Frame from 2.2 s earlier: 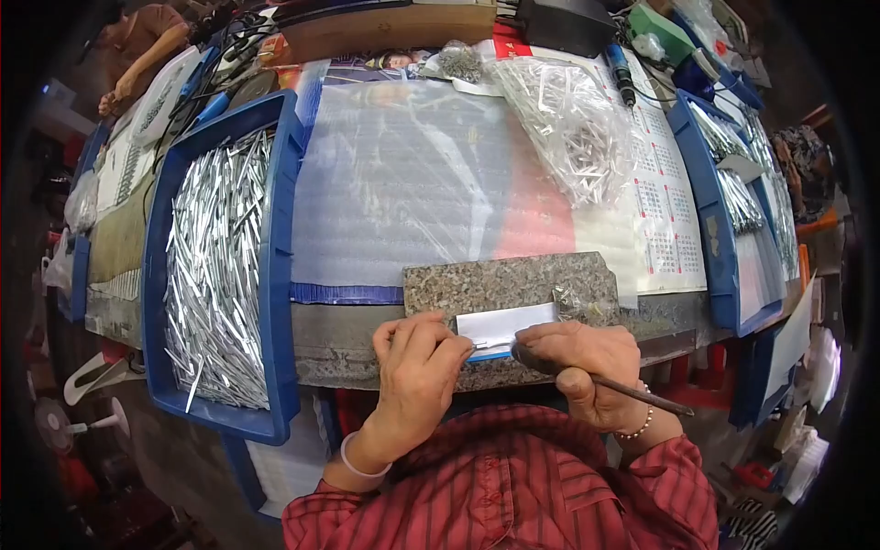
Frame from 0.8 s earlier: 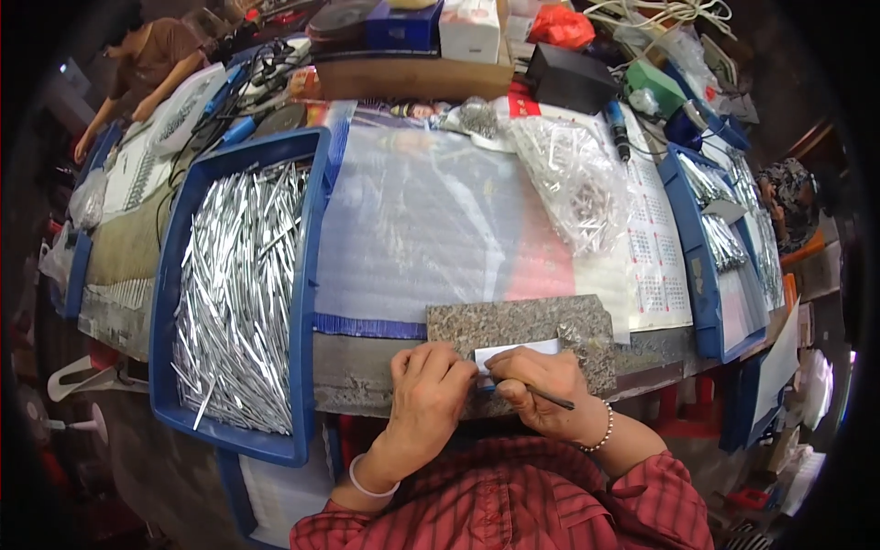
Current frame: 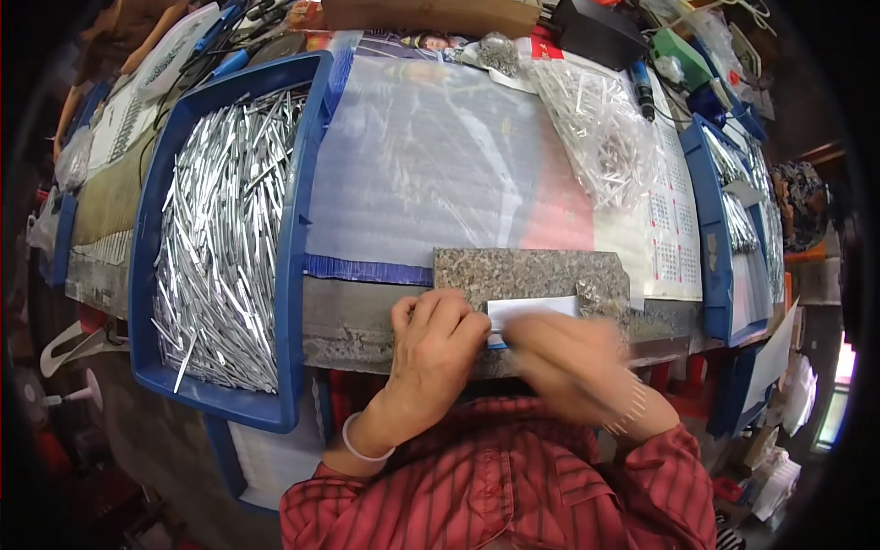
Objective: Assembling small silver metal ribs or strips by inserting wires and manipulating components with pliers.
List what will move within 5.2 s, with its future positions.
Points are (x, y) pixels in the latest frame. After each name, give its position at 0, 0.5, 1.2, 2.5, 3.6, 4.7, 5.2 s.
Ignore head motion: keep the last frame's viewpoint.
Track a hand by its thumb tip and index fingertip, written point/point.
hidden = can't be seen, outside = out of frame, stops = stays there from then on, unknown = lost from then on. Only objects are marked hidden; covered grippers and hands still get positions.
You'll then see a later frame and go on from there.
dark metal hand tool with thin handle: (580, 386) (551, 368) (605, 354) (615, 376) (602, 368) (570, 363) (617, 332)
long silver metal strip: (496, 333) (507, 330) (520, 327) (546, 403) (528, 400) (498, 326) (516, 316)
left hand: (474, 338)/(481, 329) (478, 336)/(485, 323) (474, 339)/(481, 329) (493, 421)/(501, 417) (491, 414)/(503, 400) (482, 336)/(486, 323) (476, 333)/(483, 323)
right hand: (512, 358)/(523, 349) (497, 356)/(515, 345) (565, 341)/(569, 332) (577, 392)/(575, 383) (558, 389)/(561, 383) (514, 344)/(513, 319) (575, 322)/(571, 308)

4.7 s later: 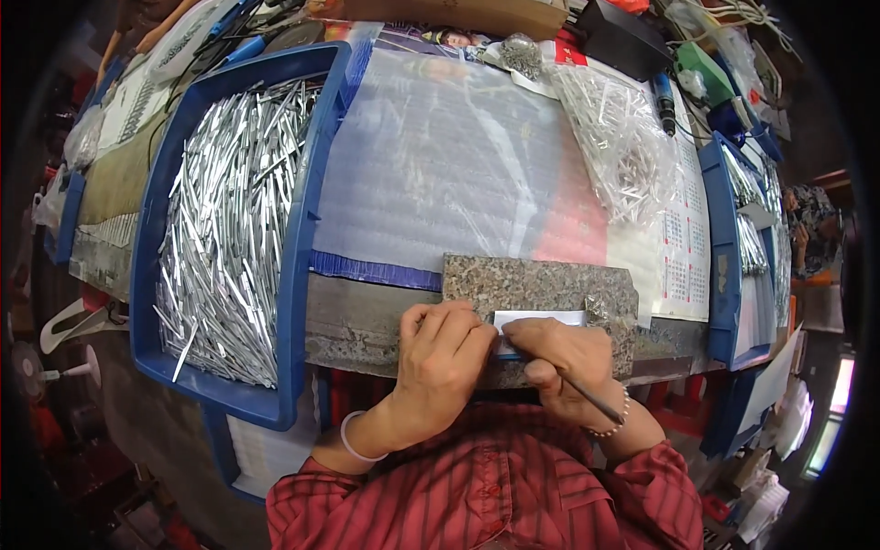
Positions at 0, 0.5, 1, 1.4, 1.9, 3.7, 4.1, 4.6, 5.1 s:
dark metal hand tool with thin handle: (572, 384) (622, 353) (656, 383) (619, 385) (601, 396) (500, 395) (474, 422) (476, 445) (543, 395)
long silver metal strip: (502, 338) (521, 329) (540, 393) (528, 418) (512, 416) (241, 350) hidden hidden hidden
long silver metal strip: hidden hidden hidden hidden hidden hidden hidden (192, 332) (461, 413)
left hand: (485, 346)/(490, 334) (479, 343)/(487, 334) (474, 402)/(482, 402) (476, 432)/(482, 430) (466, 428)/(475, 413) (257, 362)/(250, 361) (203, 403)/(194, 401) (184, 350)/(188, 351) (431, 442)/(441, 425)
right hand: (517, 360)/(518, 334) (581, 340)/(577, 324) (639, 381)/(621, 372) (572, 405)/(570, 397) (553, 412)/(551, 404) (474, 411)/(466, 407) (459, 436)/(450, 428) (474, 458)/(467, 447) (503, 437)/(492, 420)

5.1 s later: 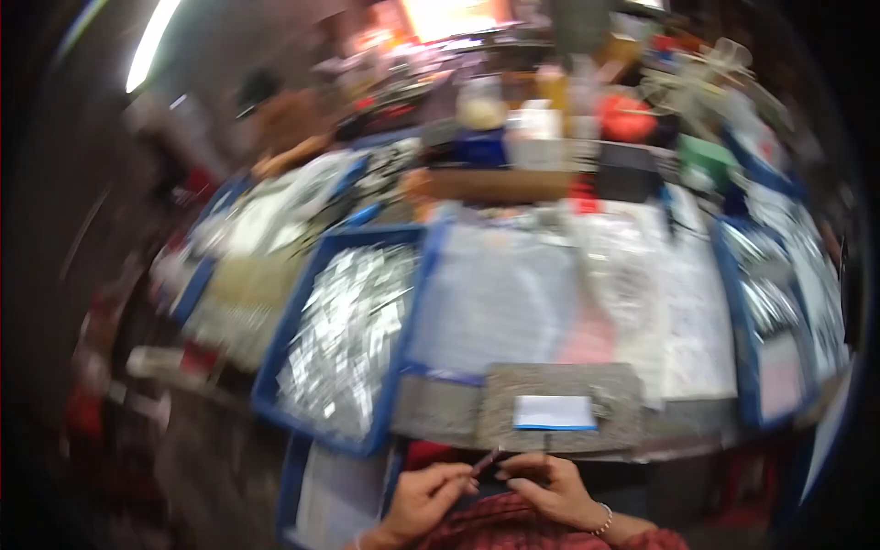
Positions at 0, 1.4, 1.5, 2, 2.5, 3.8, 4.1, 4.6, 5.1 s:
dark metal hand tool with thin handle: (546, 454) (655, 297) (637, 279) (661, 282) (622, 461) (582, 496) (552, 518) (582, 495) (545, 526)
long silver metal strip: (483, 463) (523, 489) (519, 489) (514, 487) (545, 482) (539, 486) (529, 476) (538, 486) (528, 478)
short silvery-white sleeve piece: hidden hidden hidden (645, 273) (555, 463) (533, 473) (524, 468) (533, 476) (525, 473)
left hand: (458, 481)/(467, 471) (510, 475)/(519, 474) (505, 477)/(514, 476) (501, 471)/(508, 470) (528, 456)/(540, 448) (520, 461)/(531, 459) stops
right hand: (513, 485)/(505, 470) (642, 320)/(644, 314) (632, 301)/(633, 294) (650, 289)/(652, 285) (578, 467)/(584, 463) (554, 495)/(547, 479) (539, 499)/(537, 478) (552, 499)/(545, 482) (538, 497)/(537, 483)

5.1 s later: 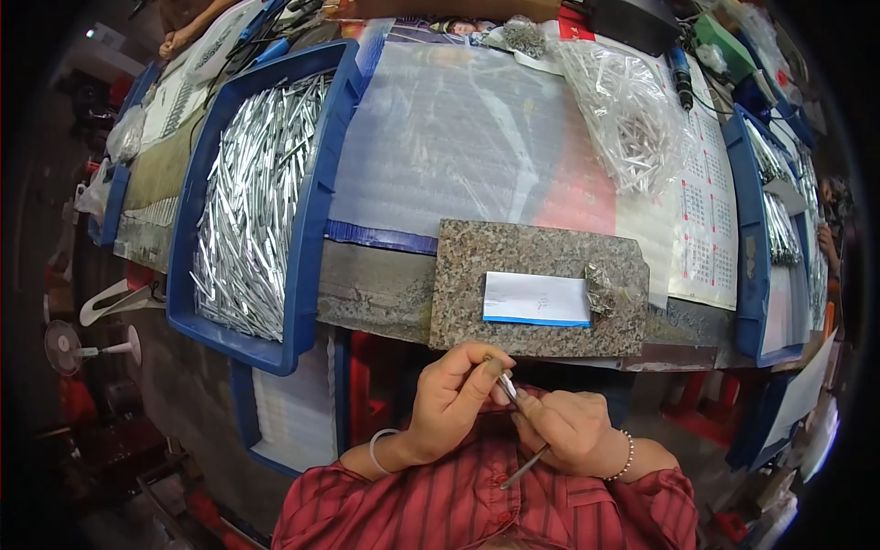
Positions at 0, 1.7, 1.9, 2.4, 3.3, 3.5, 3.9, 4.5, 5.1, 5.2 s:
dark metal hand tool with thin handle: (533, 459) (602, 336) (629, 346) (607, 341) (582, 349) (578, 338) (562, 321) (543, 323) (688, 359) (677, 366)
long silver metal strip: (510, 393) (519, 360) (542, 318) (535, 317) (505, 316) (504, 311) (493, 309) (509, 310) (525, 310) (522, 309)
short silvery-white sleeve piece: (506, 385) (532, 351) (560, 315) hidden hidden hidden hidden hidden (546, 311) (543, 311)
left hand: (494, 366)/(508, 363) (491, 374)/(505, 349) (509, 332)/(520, 311) (504, 331)/(520, 301) (477, 319)/(482, 307) (477, 317)/(481, 306) (469, 321)/(480, 303) (475, 315)/(480, 307) (471, 311)/(473, 305) (468, 311)/(470, 305)
right hand: (523, 415)/(523, 400) (538, 347)/(536, 338) (663, 320)/(620, 312) (583, 333)/(586, 316) (519, 340)/(535, 320) (527, 338)/(537, 316) (509, 316)/(516, 303) (514, 320)/(515, 305) (662, 336)/(626, 338) (667, 345)/(630, 346)

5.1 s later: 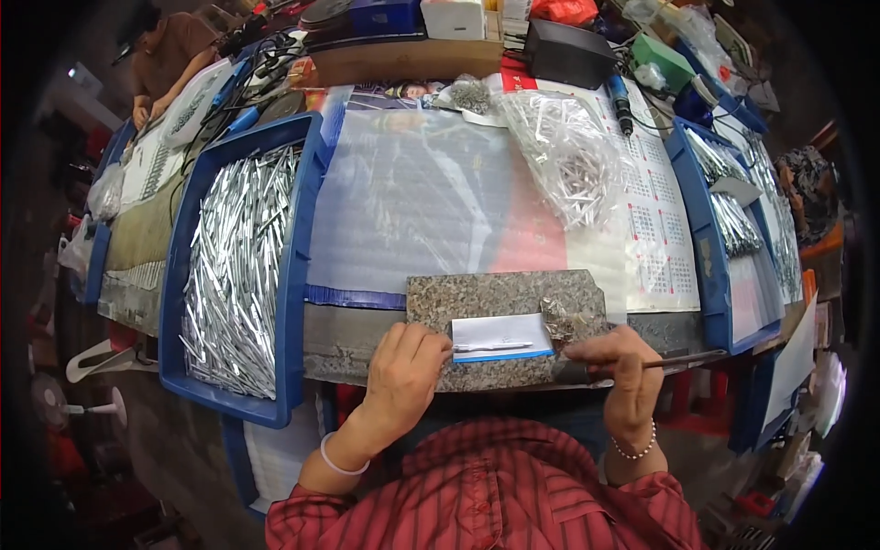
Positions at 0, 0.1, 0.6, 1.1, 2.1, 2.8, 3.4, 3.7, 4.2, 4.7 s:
dark metal hand tool with thin handle: (646, 364) (637, 373) (591, 362) (587, 371) (474, 413) (448, 440) (474, 433) (469, 435) (461, 438) (477, 401)
long silver metal strip: (492, 348) (490, 348) (500, 393) (498, 398) (248, 384) hidden hidden hidden hidden hidden
short silvery-white sleeve piece: (512, 346) (509, 347) (519, 388) (513, 394) hidden hidden hidden hidden hidden hidden
long silver metal strip: hidden hidden hidden hidden hidden hidden hidden (198, 297) (181, 320) (432, 401)
left hand: (444, 355)/(445, 349) (441, 355)/(442, 350) (451, 406)/(453, 403) (462, 411)/(465, 400) (249, 390)/(245, 391) (289, 455)/(281, 454) (196, 317)/(187, 309) (199, 315)/(187, 299) (193, 331)/(170, 311) (437, 419)/(412, 373)
right hand: (617, 350)/(586, 358) (624, 356)/(591, 364) (544, 385)/(544, 373) (536, 390)/(538, 384) (451, 425)/(441, 421) (436, 456)/(433, 449) (459, 455)/(457, 446) (456, 456)/(453, 444) (452, 460)/(448, 447) (455, 430)/(447, 432)

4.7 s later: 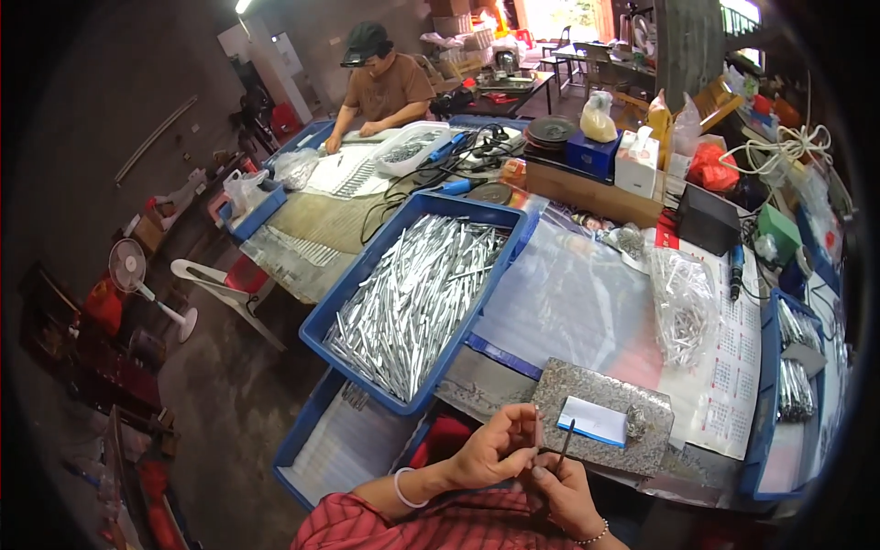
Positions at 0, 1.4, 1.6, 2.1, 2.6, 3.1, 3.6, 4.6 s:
dark metal hand tool with thin handle: (562, 454) (705, 330) (678, 332) (671, 336) (685, 380) (607, 477) (607, 467) (631, 467)
long silver metal strip: (536, 437) (529, 474) (518, 475) (525, 478) (526, 471) (550, 469) (558, 472) (557, 473)
short silvery-white sleeve piece: hidden hidden hidden hidden (681, 365) (574, 468) (582, 461) (584, 453)
left hand: (530, 454)/(536, 411) (520, 448)/(531, 453) (509, 447)/(517, 453) (522, 452)/(532, 457) (529, 454)/(538, 458) (559, 468)/(562, 468) (560, 468)/(563, 473) (557, 462)/(570, 461)
right hand: (537, 468)/(528, 470) (696, 351)/(698, 346) (688, 350)/(688, 346) (683, 348)/(684, 344) (678, 396)/(681, 390) (587, 479)/(589, 466) (567, 475)/(567, 470) (584, 473)/(589, 459)

